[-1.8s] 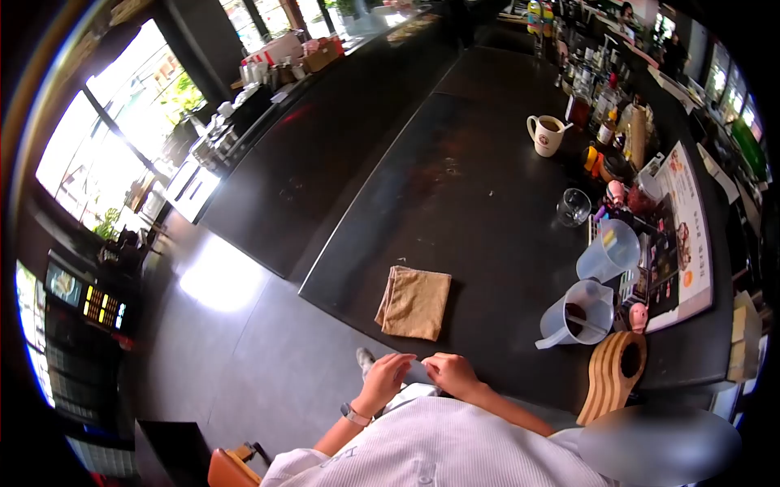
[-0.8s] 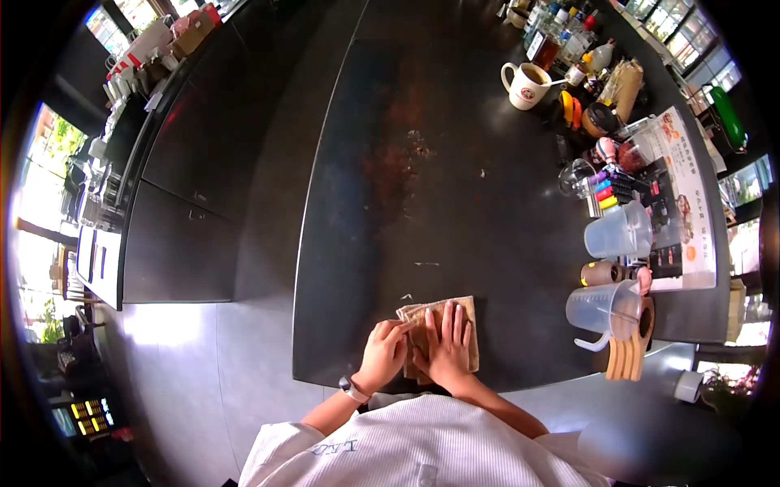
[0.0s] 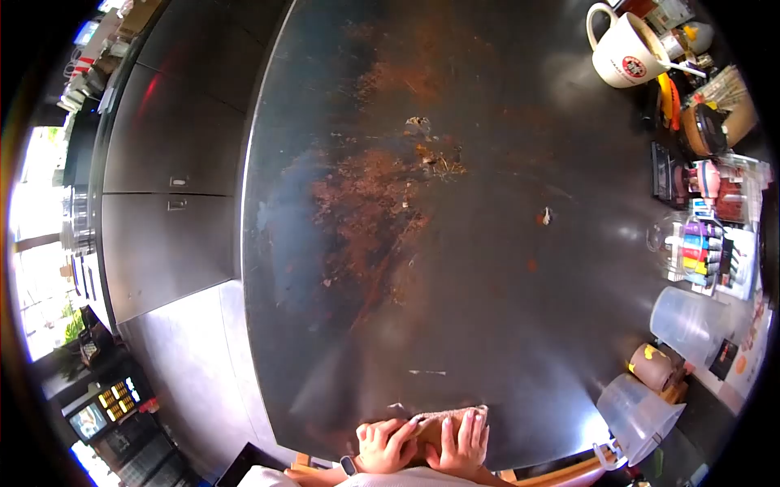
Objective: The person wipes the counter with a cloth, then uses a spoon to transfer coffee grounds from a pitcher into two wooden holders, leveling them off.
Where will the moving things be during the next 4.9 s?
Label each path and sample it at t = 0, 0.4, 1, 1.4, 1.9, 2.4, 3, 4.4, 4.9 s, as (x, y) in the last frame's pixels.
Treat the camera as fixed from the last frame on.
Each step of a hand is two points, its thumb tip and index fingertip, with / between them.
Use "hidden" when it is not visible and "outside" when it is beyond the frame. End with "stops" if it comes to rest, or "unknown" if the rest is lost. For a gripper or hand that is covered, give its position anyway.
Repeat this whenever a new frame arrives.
left hand: (412, 438)/(415, 421) (408, 442)/(416, 428) (405, 442)/(414, 427) (407, 440)/(416, 426) (406, 441)/(416, 425) (408, 438)/(416, 424) outside (442, 441)/(455, 423) (436, 440)/(426, 432)
right hand: (425, 445)/(445, 418) (423, 446)/(442, 421) (423, 448)/(435, 424) (562, 302)/(585, 266) (533, 256)/(544, 220) (504, 351)/(542, 312) (483, 471)/(492, 462) (484, 460)/(493, 449) (501, 464)/(513, 461)

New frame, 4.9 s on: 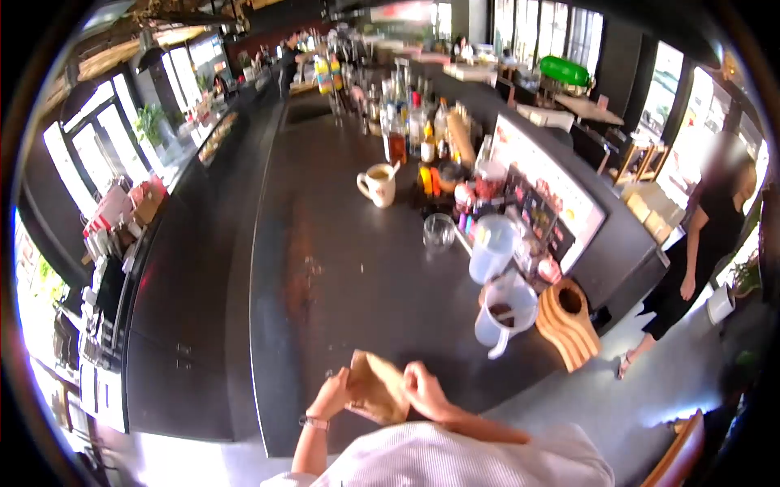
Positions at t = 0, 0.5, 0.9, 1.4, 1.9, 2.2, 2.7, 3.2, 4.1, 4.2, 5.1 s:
tan folded cloth: (377, 388) (399, 380) stops
translucent pitcher of coffee grounds: (506, 312) (506, 312) (506, 312) (506, 312) (511, 310) (505, 317) (449, 355) (451, 356) (455, 355) (462, 354) (467, 342)
metal spoon: (509, 314) (509, 314) (509, 314) (509, 314) (509, 314) (509, 321) (455, 352) (453, 354) (468, 346) (464, 349) (481, 344)
wooden paddle-shaped holder: (574, 312) (574, 312) (574, 312) (574, 312) (569, 308) (546, 312) (493, 334) (500, 343) stops
left hand: (357, 384)/(347, 377) (379, 383)/(368, 356) (404, 377)/(402, 355) (417, 382)/(418, 367) (517, 350)/(516, 349) (501, 352)/(499, 361) (441, 393)/(440, 402) (445, 392)/(440, 398) (458, 392)/(450, 400) (465, 393)/(453, 402) (466, 379)/(458, 386)
right hand: (403, 381)/(407, 374) (416, 362)/(419, 338) (408, 384)/(411, 357) (543, 347)/(546, 336) (573, 329)/(585, 325) (545, 340)/(560, 333) (501, 359)/(514, 349) (501, 353)/(504, 338) (484, 360)/(485, 361) (479, 362)/(480, 363) (502, 345)/(498, 349)

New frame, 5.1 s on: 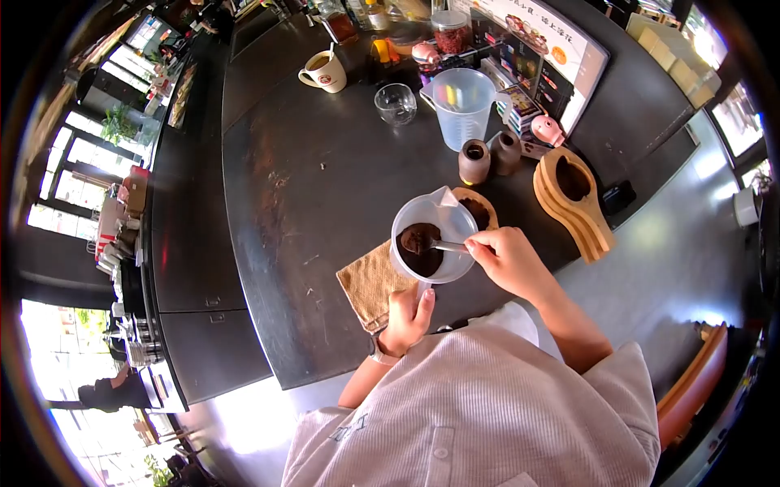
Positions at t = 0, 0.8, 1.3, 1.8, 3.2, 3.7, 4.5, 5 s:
translucent pitcher of coffee grounds: (433, 239) (420, 229) (400, 243) (409, 228) (354, 229) (360, 227) (388, 230) (411, 238)
metal spoon: (441, 245) (459, 220) (448, 215) (464, 204) (487, 220) (487, 217) (493, 208) (438, 228)
left hand: (433, 291)/(429, 298) (436, 268)/(437, 282) (424, 270)/(423, 255) (419, 261)/(419, 279) (360, 276)/(374, 295) (366, 271)/(381, 286) (392, 276)/(403, 293) (440, 282)/(439, 292)
right hand: (470, 246)/(469, 249) (492, 217)/(504, 228) (481, 211)/(484, 217) (503, 203)/(498, 210) (511, 233)/(505, 222) (513, 232)/(504, 219) (524, 219)/(513, 222) (467, 232)/(460, 224)

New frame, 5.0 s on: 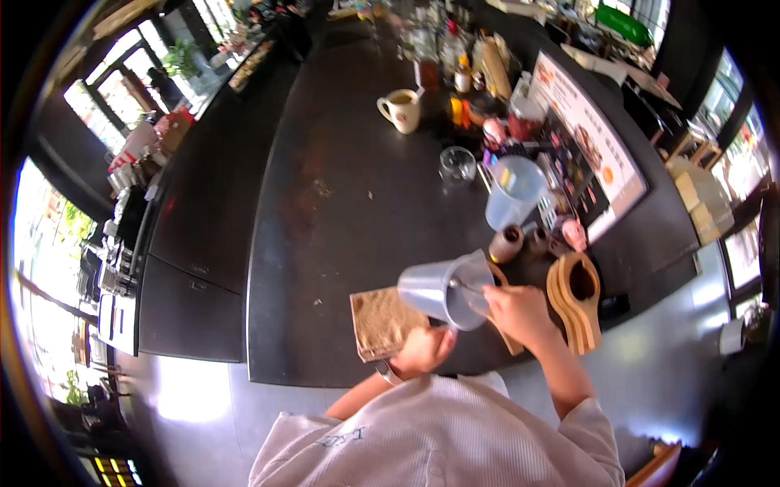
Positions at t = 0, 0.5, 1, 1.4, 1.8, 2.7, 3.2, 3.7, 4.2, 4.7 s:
translucent pitcher of coffee grounds: (446, 290) (447, 298) (440, 298) (443, 289) (445, 279) (448, 276) (453, 273) (446, 277) (445, 277) (437, 284)
metal spoon: (469, 289) (467, 290) (465, 291) (463, 291) (469, 281) (475, 274) (484, 271) (483, 274) stops
left hand: (452, 334)/(446, 343) (459, 342)/(451, 349) (454, 336)/(447, 345) (449, 327)/(445, 337) (444, 316)/(444, 325) (440, 310)/(437, 332) (451, 304)/(446, 324) (450, 305)/(447, 321) (451, 308)/(453, 304) (450, 311)/(450, 322)
right hand: (492, 300)/(488, 292) (458, 307)/(467, 307) (465, 294)/(465, 297) (479, 292)/(476, 296) (486, 281)/(483, 284) (500, 278)/(496, 279) (506, 276)/(504, 277) (505, 277)/(516, 290) (506, 277)/(519, 291) (501, 275)/(512, 294)

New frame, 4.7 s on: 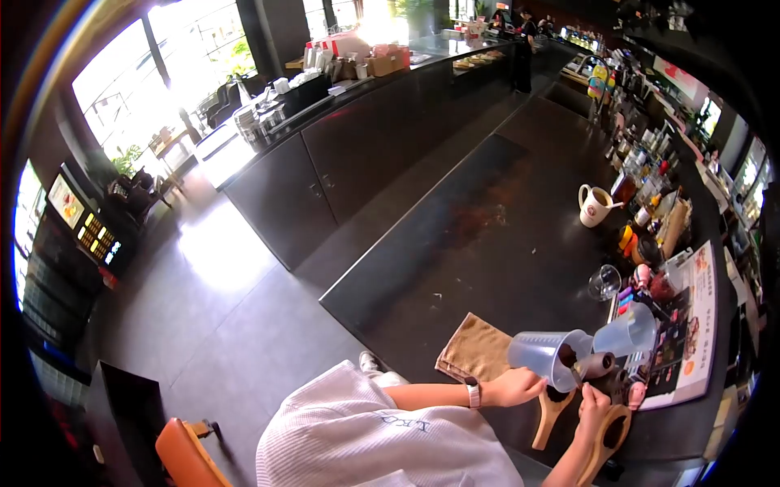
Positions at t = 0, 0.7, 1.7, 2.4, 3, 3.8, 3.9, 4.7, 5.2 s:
translucent pitcher of coffee grounds: (551, 357) (563, 357) (553, 341) stops
metal spoon: (575, 371) (597, 378) (572, 403) (571, 400) (565, 401) (568, 400) stops
left hand: (546, 382)/(533, 390) (551, 380)/(537, 388) (528, 356)/(515, 376) (527, 359)/(511, 379) stops
right hand: (588, 383)/(584, 402) (609, 397)/(601, 400) (580, 414)/(575, 415) (572, 415)/(573, 414) stops

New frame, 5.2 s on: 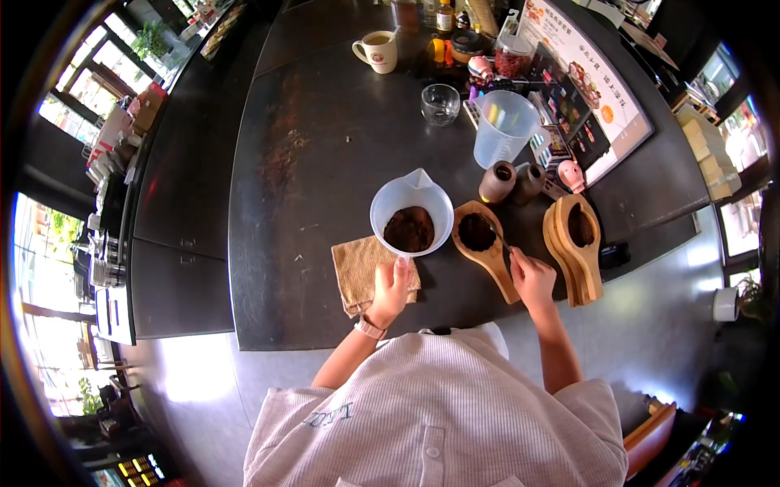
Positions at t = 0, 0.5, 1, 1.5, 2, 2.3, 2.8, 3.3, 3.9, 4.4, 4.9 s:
metal spoon: (500, 237) (495, 239) (491, 243) (488, 250) (495, 239) (496, 240) (495, 238) (488, 241) (485, 249) (500, 234) (501, 236)
right hand: (514, 257)/(514, 249) (511, 259)/(510, 250) (509, 265)/(507, 256) (505, 270)/(504, 263) (511, 260)/(510, 254) (513, 260)/(512, 253) (512, 257)/(511, 251) (505, 259)/(504, 253) (501, 265)/(499, 260) (516, 253)/(516, 249) (515, 254)/(517, 250)

